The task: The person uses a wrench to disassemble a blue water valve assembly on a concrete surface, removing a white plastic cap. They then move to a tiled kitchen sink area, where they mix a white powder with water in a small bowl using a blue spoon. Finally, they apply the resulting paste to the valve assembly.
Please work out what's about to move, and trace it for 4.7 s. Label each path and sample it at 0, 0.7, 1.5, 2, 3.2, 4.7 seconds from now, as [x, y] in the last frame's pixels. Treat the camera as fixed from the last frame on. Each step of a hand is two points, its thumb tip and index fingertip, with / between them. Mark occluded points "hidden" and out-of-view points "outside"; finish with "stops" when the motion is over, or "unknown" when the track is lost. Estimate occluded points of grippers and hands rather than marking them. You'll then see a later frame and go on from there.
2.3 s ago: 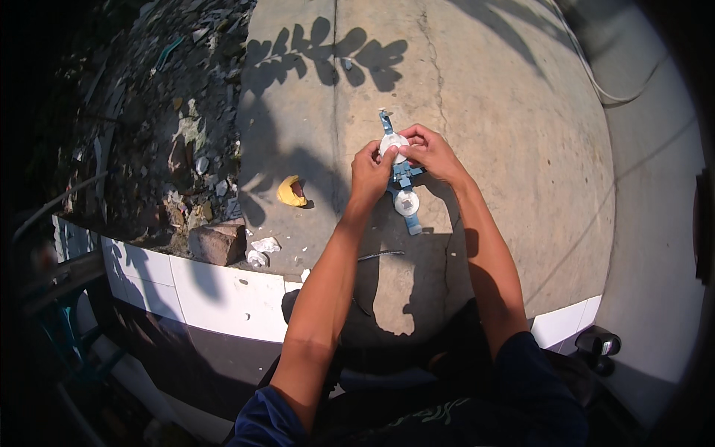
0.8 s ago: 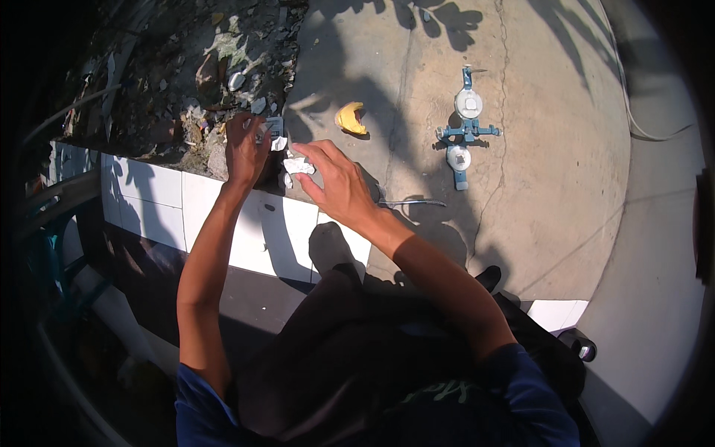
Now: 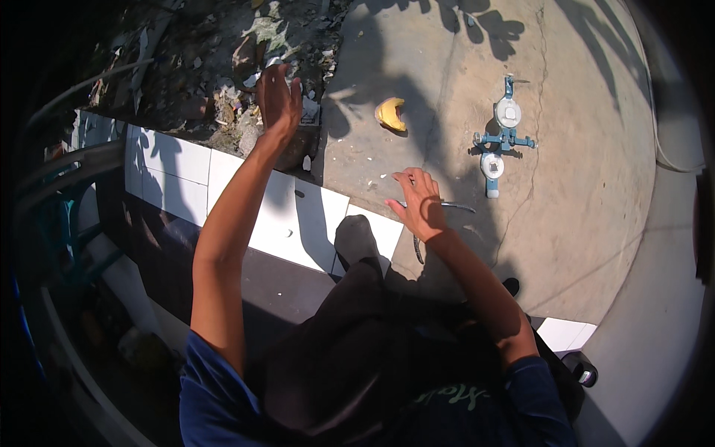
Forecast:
blue metal articulator with white discs: [502, 140] [502, 140] [502, 140] [502, 140] [496, 132] [154, 120]
yellow and pink dental model: [390, 114] [394, 119] [446, 150] [439, 160] [427, 234] [463, 338]
metal pliers: [445, 207] [445, 207] [445, 207] [445, 207] [412, 207] [453, 263]
left hand: [306, 83]/[297, 69] [392, 133]/[393, 100] [432, 173]/[435, 125] [425, 179]/[445, 141] [499, 105]/[494, 113] [90, 76]/[130, 81]
right hand: [393, 202]/[399, 177] [432, 200]/[445, 179] [467, 156]/[464, 136] [458, 166]/[446, 147] [418, 237]/[425, 232] [445, 316]/[430, 322]

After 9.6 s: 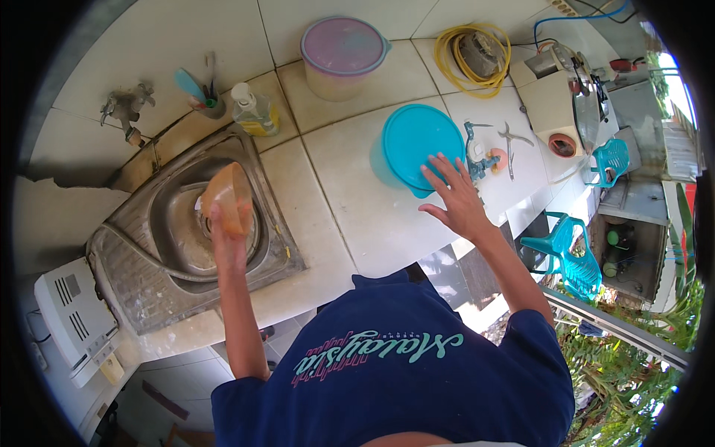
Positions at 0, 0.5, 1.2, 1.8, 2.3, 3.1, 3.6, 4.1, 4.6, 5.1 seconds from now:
small orange bowl: [227, 201] [352, 228] [346, 233] [361, 233] [382, 226] [392, 214] [396, 211] [353, 236] [259, 285] [204, 304]
round teal lid: [423, 146] [418, 144] [438, 65] [416, 84] stops
blue measuring scoop: hidden hidden [430, 160] [411, 151] [418, 167] [435, 177] [433, 201] [446, 192] hidden hidden
light blue spatula: [190, 85] [190, 85] [190, 85] [190, 85] [190, 85] [190, 85] [190, 85] [190, 85] [190, 85] [169, 50]
left hand: [212, 205]/[224, 194] [318, 228]/[356, 223] [319, 237]/[354, 227] [329, 234]/[353, 221] [340, 231]/[363, 210] [348, 214]/[374, 194] [356, 211]/[379, 189] [317, 236]/[331, 209] [239, 281]/[250, 258] [192, 291]/[204, 271]
right hand: [425, 203]/[427, 171] [417, 193]/[417, 168] [464, 71]/[470, 58] [410, 155]/[414, 153] [410, 165]/[412, 166] [450, 155]/[434, 155] [445, 210]/[436, 199] [436, 164]/[432, 146] [195, 73]/[184, 68] [184, 20]/[186, 9]

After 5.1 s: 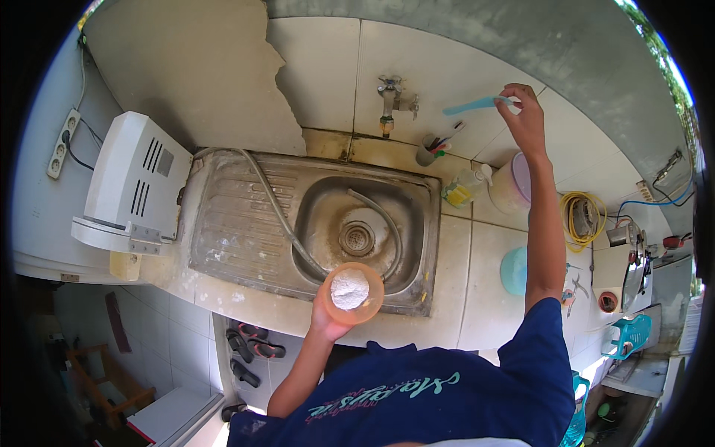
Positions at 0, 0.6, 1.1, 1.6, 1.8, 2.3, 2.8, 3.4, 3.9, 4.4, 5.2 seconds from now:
small orange bowl: [353, 294] [352, 282] [332, 250] [374, 164] [380, 154] [388, 210] [385, 220] [382, 225] [386, 232] [377, 198] [374, 215]
light blue spatula: [475, 105] [379, 71] [381, 74] [433, 110] [456, 142] [400, 196] [394, 234] [395, 246] [380, 217] [385, 213] [389, 199]
left hand: [332, 276]/[354, 268] [327, 266]/[352, 258] [306, 241]/[330, 232] [355, 157]/[370, 149] [363, 148]/[378, 140] [362, 200]/[380, 191] [357, 215]/[378, 205] [353, 218]/[372, 209] [361, 214]/[383, 209] [346, 193]/[367, 184] [348, 202]/[370, 196]
right hand: [497, 99]/[500, 92] [380, 87]/[398, 93] [386, 89]/[401, 90] [454, 126]/[448, 116] [476, 159]/[469, 148] [425, 200]/[417, 194] [413, 240]/[413, 239] [409, 243]/[412, 247] [401, 218]/[396, 214] [398, 217]/[397, 218] [407, 205]/[411, 205]

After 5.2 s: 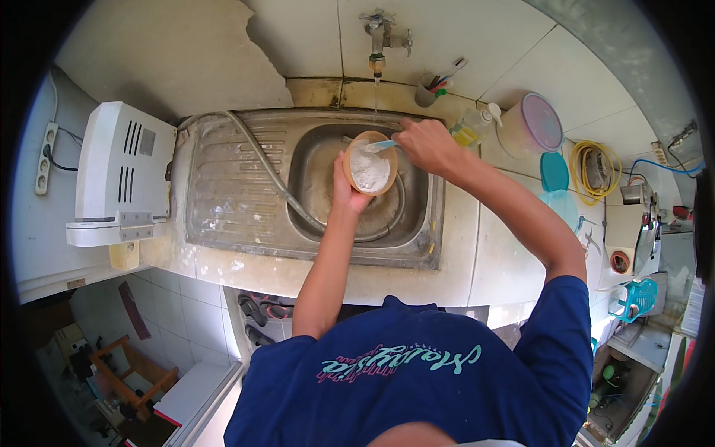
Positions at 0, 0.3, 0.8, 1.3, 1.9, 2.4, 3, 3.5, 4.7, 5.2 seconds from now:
small orange bowl: [371, 163] [372, 163] [382, 171] [381, 164] [375, 136] [366, 167] [370, 177] [374, 183] [478, 241] [475, 255]
light blue spatula: [385, 144] [379, 181] [372, 174] [393, 191] [382, 138] [390, 180] [377, 193] [383, 183] [559, 277] [559, 277]
left hand: [341, 151]/[365, 144] [339, 160]/[361, 147] [359, 152]/[384, 148] [349, 154]/[371, 146] [347, 130]/[370, 123] [334, 158]/[359, 148] [342, 173]/[363, 159] [348, 177]/[368, 164] [466, 226]/[480, 219] [464, 241]/[477, 236]
right hand: [406, 150]/[411, 149] [394, 181]/[397, 185] [394, 175]/[391, 168] [409, 191]/[413, 196] [401, 149]/[399, 147] [405, 182]/[411, 184] [401, 195]/[402, 195] [401, 197]/[406, 198] [545, 242]/[553, 241] [548, 226]/[551, 226]

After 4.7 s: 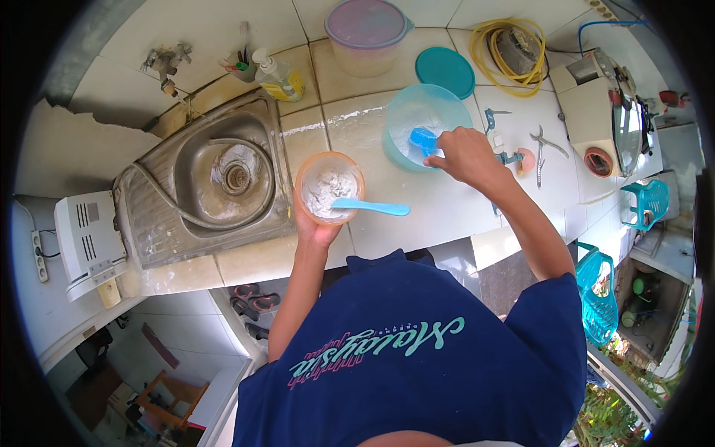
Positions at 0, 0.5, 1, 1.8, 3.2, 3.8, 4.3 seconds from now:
small orange bowl: [330, 189] [337, 205] [352, 192] [372, 179] [367, 176] [331, 176] [301, 179]
light blue spatula: [369, 206] [369, 206] [369, 206] [369, 206] [398, 194] [350, 199] [299, 181]
left hand: [300, 179]/[327, 164] [310, 195]/[337, 182] [320, 181]/[350, 169] [341, 165]/[370, 153] [322, 167]/[352, 152] [295, 172]/[322, 155] [270, 181]/[288, 161]
right hand: [430, 161]/[449, 155] [433, 137]/[440, 137] [438, 131]/[436, 127] [447, 156]/[446, 127] [417, 203]/[419, 203] [389, 205]/[369, 194] [319, 188]/[321, 187]

